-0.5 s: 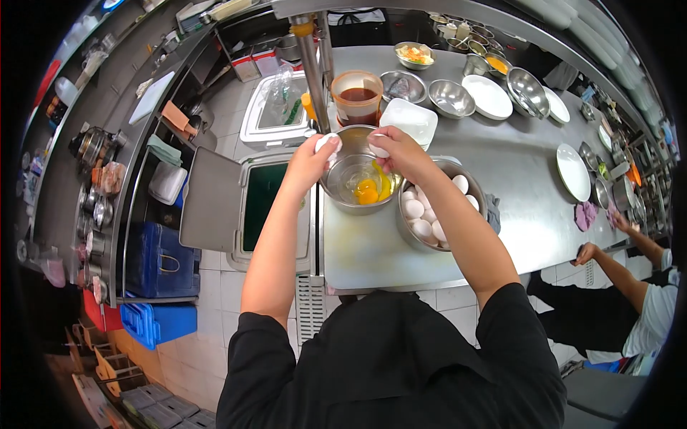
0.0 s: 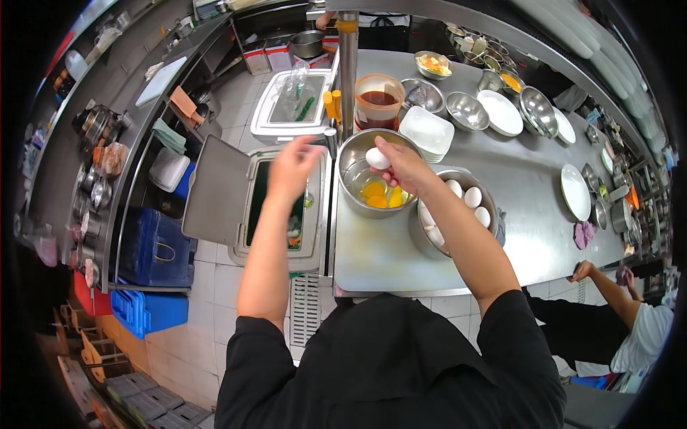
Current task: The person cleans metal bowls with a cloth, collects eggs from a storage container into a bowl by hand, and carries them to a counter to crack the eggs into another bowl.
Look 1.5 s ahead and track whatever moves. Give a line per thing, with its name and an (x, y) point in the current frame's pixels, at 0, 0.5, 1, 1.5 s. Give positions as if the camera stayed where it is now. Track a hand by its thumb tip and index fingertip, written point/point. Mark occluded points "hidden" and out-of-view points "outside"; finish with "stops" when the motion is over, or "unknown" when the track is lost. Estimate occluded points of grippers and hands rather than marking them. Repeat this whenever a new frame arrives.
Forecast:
white egg: (377, 158) (373, 156) (347, 149) hidden
left hand: (320, 156)/(312, 143) (373, 168)/(379, 146) (350, 162)/(348, 134) (387, 187)/(381, 171)
right hand: (376, 141)/(371, 157) (376, 143)/(381, 153) (344, 151)/(354, 128) (454, 185)/(457, 178)

